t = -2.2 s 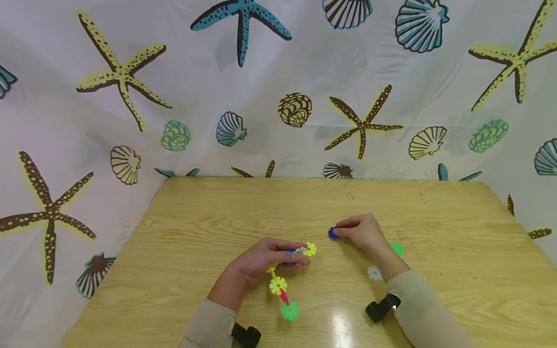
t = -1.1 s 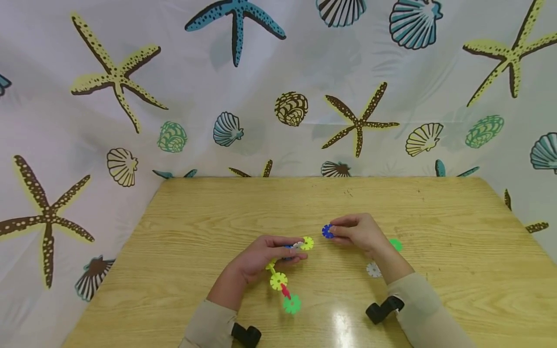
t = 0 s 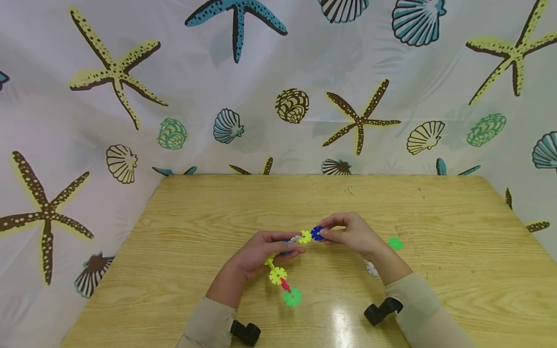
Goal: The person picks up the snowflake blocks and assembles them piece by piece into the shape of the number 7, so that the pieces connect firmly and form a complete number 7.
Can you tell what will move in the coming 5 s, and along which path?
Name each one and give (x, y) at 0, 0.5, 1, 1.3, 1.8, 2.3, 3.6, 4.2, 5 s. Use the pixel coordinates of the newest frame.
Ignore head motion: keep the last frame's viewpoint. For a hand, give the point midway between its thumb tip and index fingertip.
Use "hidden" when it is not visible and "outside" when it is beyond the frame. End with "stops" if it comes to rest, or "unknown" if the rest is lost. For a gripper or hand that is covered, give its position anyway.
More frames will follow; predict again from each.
right hand: (302, 225) (301, 227) (298, 231) (299, 229) (297, 231) (299, 226) (330, 216) (337, 220) (340, 224)

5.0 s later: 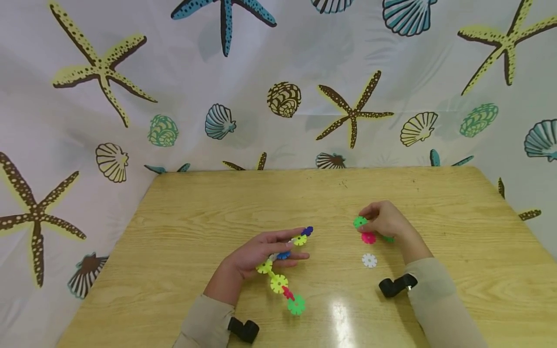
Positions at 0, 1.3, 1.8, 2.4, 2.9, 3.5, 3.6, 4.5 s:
green snowflake block: (360, 223) (350, 216) (344, 216) (337, 218) (329, 221) (318, 226) stops
right hand: (335, 217) (330, 208) (325, 209) (319, 210) (311, 213) (302, 217) stops

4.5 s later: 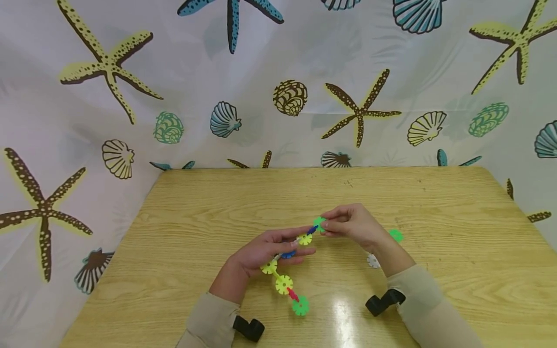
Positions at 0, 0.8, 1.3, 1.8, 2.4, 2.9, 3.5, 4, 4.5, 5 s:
dark blue snowflake block: (312, 230) (309, 231) (306, 232) (302, 236) stops
green snowflake block: (319, 224) (316, 227) (314, 229) (311, 234) stops
right hand: (304, 216) (301, 218) (299, 219) (295, 223) (311, 212) (315, 215) (332, 220) (343, 226) stops

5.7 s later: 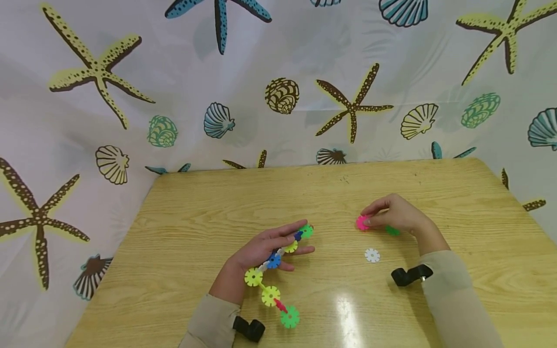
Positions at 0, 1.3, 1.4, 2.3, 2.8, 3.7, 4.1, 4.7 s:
pink snowflake block: (363, 223) (332, 226) (330, 225) (318, 225) stops
right hand: (341, 214) (312, 219) (311, 218) (303, 218) (302, 217) (303, 222) (303, 224) (300, 222)

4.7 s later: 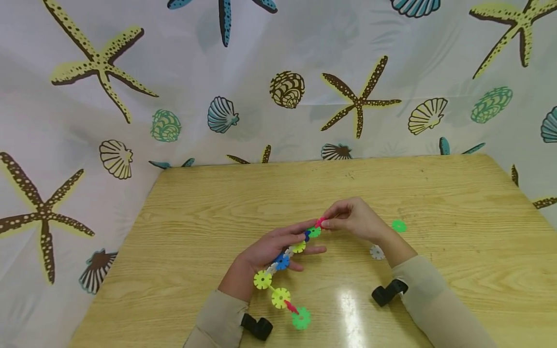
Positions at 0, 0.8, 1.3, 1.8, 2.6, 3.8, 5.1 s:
right hand: (304, 218) (301, 218) (303, 217) (312, 216) (334, 216) (363, 218) (372, 216)

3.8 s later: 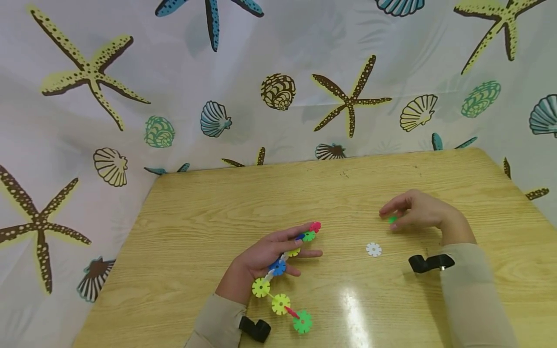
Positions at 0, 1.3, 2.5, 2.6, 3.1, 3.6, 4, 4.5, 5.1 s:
green snowflake block: (395, 221) (399, 220) (382, 213) (380, 214) (373, 212) (363, 211) (357, 213) (344, 219) (338, 219)
right hand: (359, 216) (368, 214) (357, 205) (355, 205) (350, 205) (342, 204) (336, 205) (324, 211) (319, 210)

